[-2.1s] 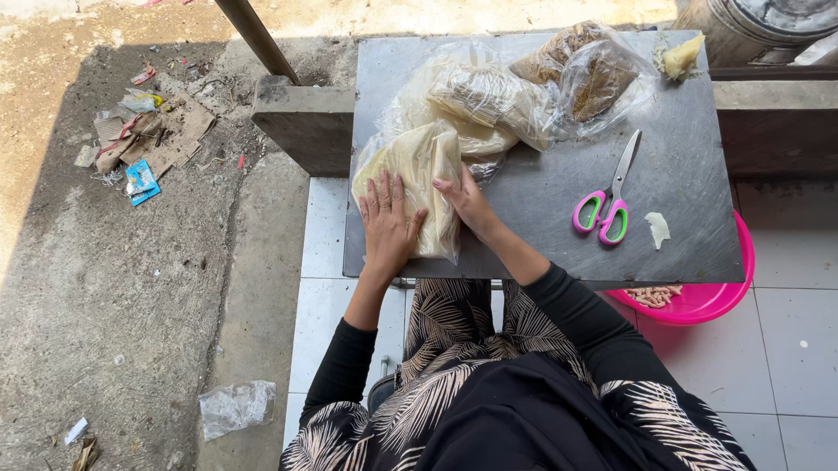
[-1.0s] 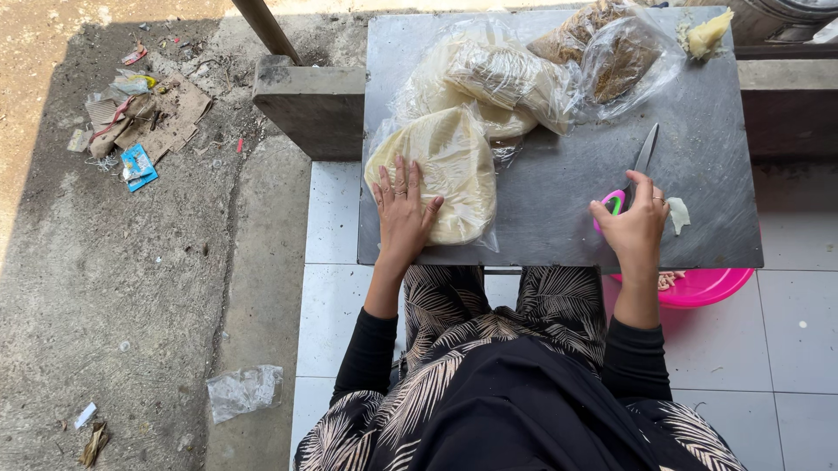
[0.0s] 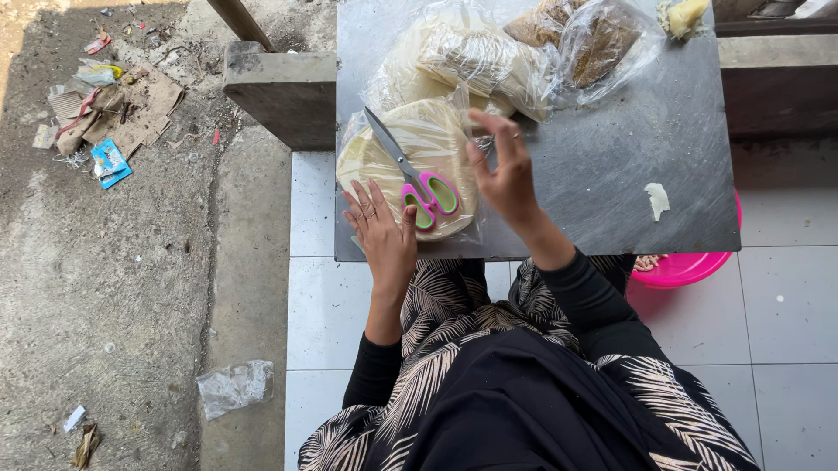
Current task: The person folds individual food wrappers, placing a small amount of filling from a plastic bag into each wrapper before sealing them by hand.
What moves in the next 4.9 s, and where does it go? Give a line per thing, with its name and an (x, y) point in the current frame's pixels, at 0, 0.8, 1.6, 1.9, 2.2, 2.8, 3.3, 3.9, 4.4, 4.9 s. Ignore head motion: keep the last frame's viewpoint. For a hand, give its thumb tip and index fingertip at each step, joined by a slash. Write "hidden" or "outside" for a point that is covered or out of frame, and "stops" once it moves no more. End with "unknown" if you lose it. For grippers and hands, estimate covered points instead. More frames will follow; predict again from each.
small clear bag of cut wrappers: (484, 65) (518, 125) (557, 174) (538, 174) (512, 207) (581, 211) (561, 172) (540, 173) (545, 175) (549, 175)
left hand: (413, 205)/(369, 182) (522, 223)/(494, 182) (502, 194)/(509, 199) (524, 162)/(527, 167) (610, 128)/(615, 137) (754, 243)/(774, 226) (699, 252)/(710, 217) (516, 173)/(496, 157) (518, 182)/(508, 174) (523, 167)/(512, 175)
right hand: (471, 147)/(475, 117) (560, 141)/(558, 114) (592, 176)/(608, 163) (534, 205)/(542, 176) (608, 176)/(606, 159) (583, 203)/(575, 175) (569, 181)/(570, 159) (524, 203)/(546, 190) (544, 213)/(552, 202) (545, 212)/(552, 199)

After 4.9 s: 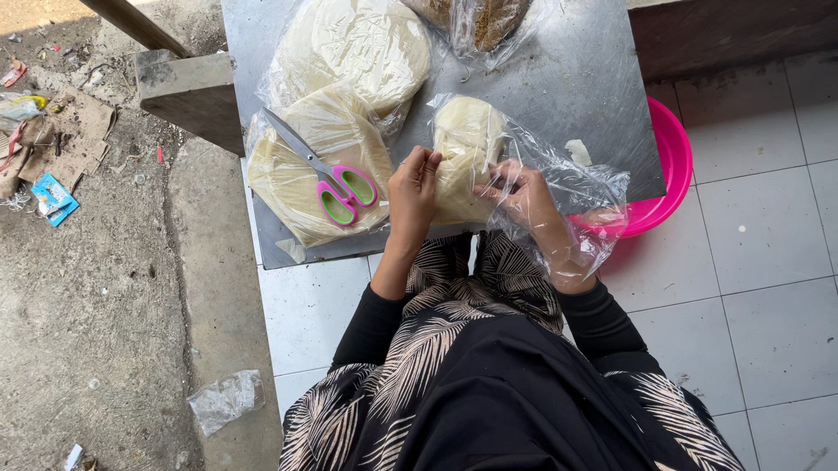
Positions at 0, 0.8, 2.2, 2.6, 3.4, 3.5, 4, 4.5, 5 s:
small clear bag of cut wrappers: (467, 157) (448, 171) (425, 194) (424, 181) (425, 207) (424, 209) (352, 185) (316, 177) (336, 175)
stack of triangular wrappers: hidden (458, 161) (542, 68) (503, 102) stops
left hand: (438, 153)/(431, 163) (388, 162)/(384, 175) (463, 256)/(487, 222) (369, 213)/(398, 197) (406, 248)/(370, 191) (405, 248)/(375, 195) (342, 210)/(359, 185) (363, 239)/(397, 224) (406, 264)/(428, 254)
right hand: (476, 193)/(484, 177) (483, 171)/(482, 149) (576, 49)/(570, 15) (566, 116)/(575, 87) (454, 230)/(423, 177) (452, 233)/(434, 186) (339, 203)/(348, 154) (302, 207)/(327, 136) (394, 123)/(407, 113)

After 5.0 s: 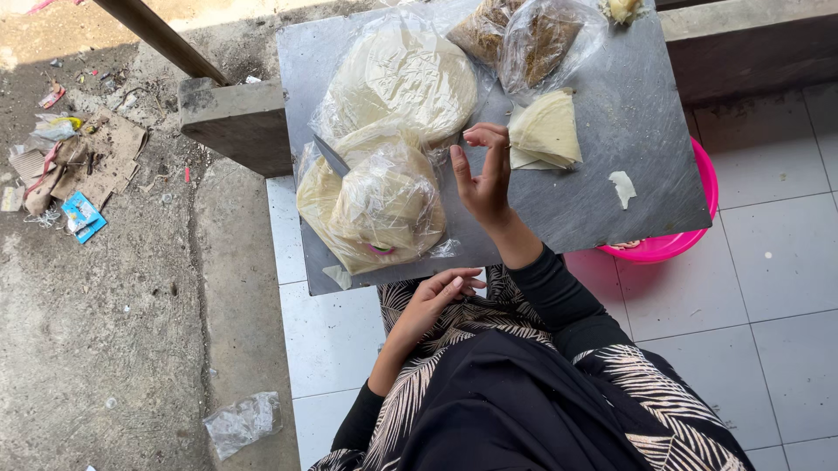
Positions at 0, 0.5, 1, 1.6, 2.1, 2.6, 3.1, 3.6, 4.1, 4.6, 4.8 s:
stack of triangular wrappers: (546, 131) (546, 131) (546, 131) (546, 131) (551, 129) (543, 139) (559, 107) (505, 152) (516, 155) stops
clear bag of brown filling: (529, 42) (529, 42) (529, 42) (529, 42) (529, 42) (529, 42) (529, 42) (529, 42) (517, 41) (515, 34) (506, 28)
small torn wrapper scrap: (622, 188) (622, 188) (622, 188) (622, 188) (635, 180) (669, 149) (667, 157) stops
left hand: (460, 281)/(478, 272) (521, 266)/(523, 232) (502, 237)/(508, 219) (543, 202)/(535, 182) (557, 128)/(516, 111) (548, 131)/(523, 104) (572, 120)/(531, 79) (504, 168)/(466, 146) (512, 62)/(479, 43) (496, 62)/(483, 59) (493, 55)/(481, 59)
right hand: (455, 147)/(469, 138) (669, 126)/(685, 124) (514, 143)/(535, 136) (624, 170)/(642, 160) (634, 172)/(644, 163) (678, 138)/(680, 130) (587, 107)/(609, 72) (512, 113)/(517, 90) (573, 57)/(589, 32) (582, 25)/(582, 13) (560, 28)/(561, 11)

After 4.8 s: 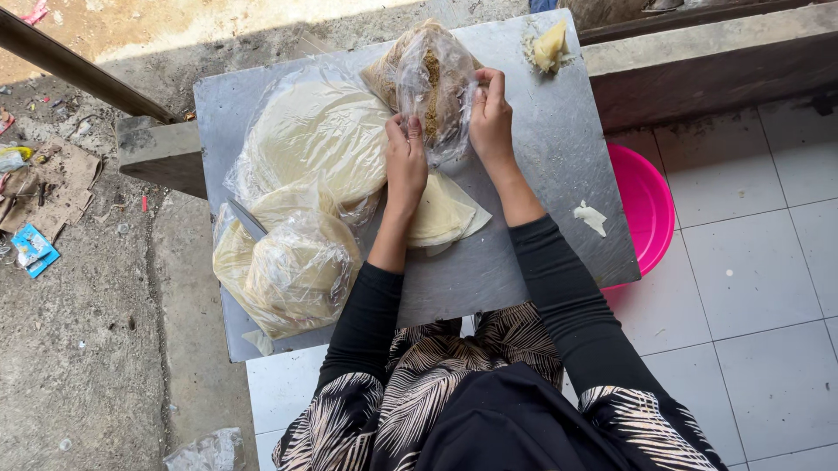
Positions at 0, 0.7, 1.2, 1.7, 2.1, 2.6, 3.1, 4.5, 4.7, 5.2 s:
single triangular wrapper: hidden hidden hidden hidden hidden hidden (496, 130) (512, 183) stops
clear bag of brown filling: (429, 85) (428, 86) (432, 100) (429, 102) (428, 104) (433, 114) (429, 104) (437, 104) stops
left hand: (411, 119)/(405, 117) (415, 132)/(386, 102) (405, 156)/(407, 135) (412, 145)/(402, 136) (407, 136)/(404, 127) (394, 130)/(386, 113) (432, 128)/(431, 141) (488, 188)/(477, 167) (494, 188)/(478, 168) (497, 188)/(481, 169)
right hand: (481, 88)/(480, 72) (434, 119)/(444, 95) (487, 126)/(473, 104) (492, 122)/(481, 107) (428, 175)/(425, 163) (428, 227)/(428, 219) (531, 113)/(499, 116) (561, 78)/(534, 54) (582, 60)/(562, 35) (549, 70)/(530, 46)

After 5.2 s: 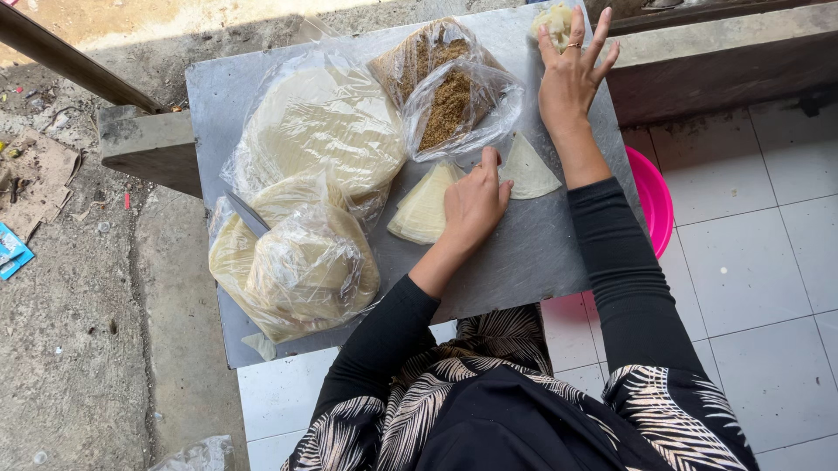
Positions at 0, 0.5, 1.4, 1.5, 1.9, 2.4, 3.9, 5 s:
small yellow bag of paste: (554, 27) (561, 49) stops
left hand: (509, 181)/(494, 162) (513, 183)/(494, 159) (507, 185)/(501, 161) (503, 185)/(498, 161) (500, 183)/(489, 158) (503, 184)/(487, 158) (502, 183)/(489, 154) (560, 226)/(567, 199)
right hand: (560, 60)/(541, 34) (603, 61)/(581, 41) (595, 65)/(574, 58) (592, 72)/(569, 63) (545, 154)/(516, 152) (541, 163)/(529, 153) (598, 180)/(601, 143) (583, 37)/(593, 62)

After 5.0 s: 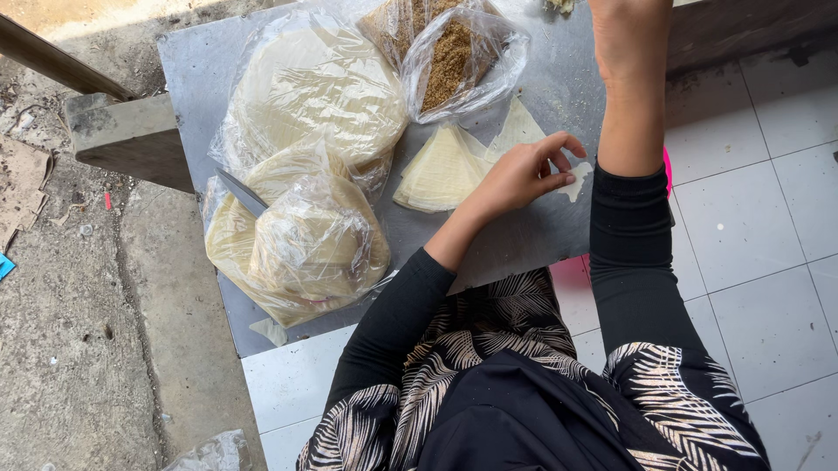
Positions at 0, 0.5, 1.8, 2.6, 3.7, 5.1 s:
small torn wrapper scrap: (575, 181) (544, 127) (556, 92) (556, 92) (514, 110) hidden
left hand: (569, 183)/(576, 155) (540, 131)/(514, 108) (506, 110)/(481, 97) (206, 215)/(123, 228) (497, 113)/(479, 93) (498, 151)/(490, 139)
right hand: outside/(601, 0) (549, 106)/(573, 35) (572, 93)/(620, 64) (579, 99)/(630, 63) (524, 130)/(571, 58) (447, 79)/(472, 10)

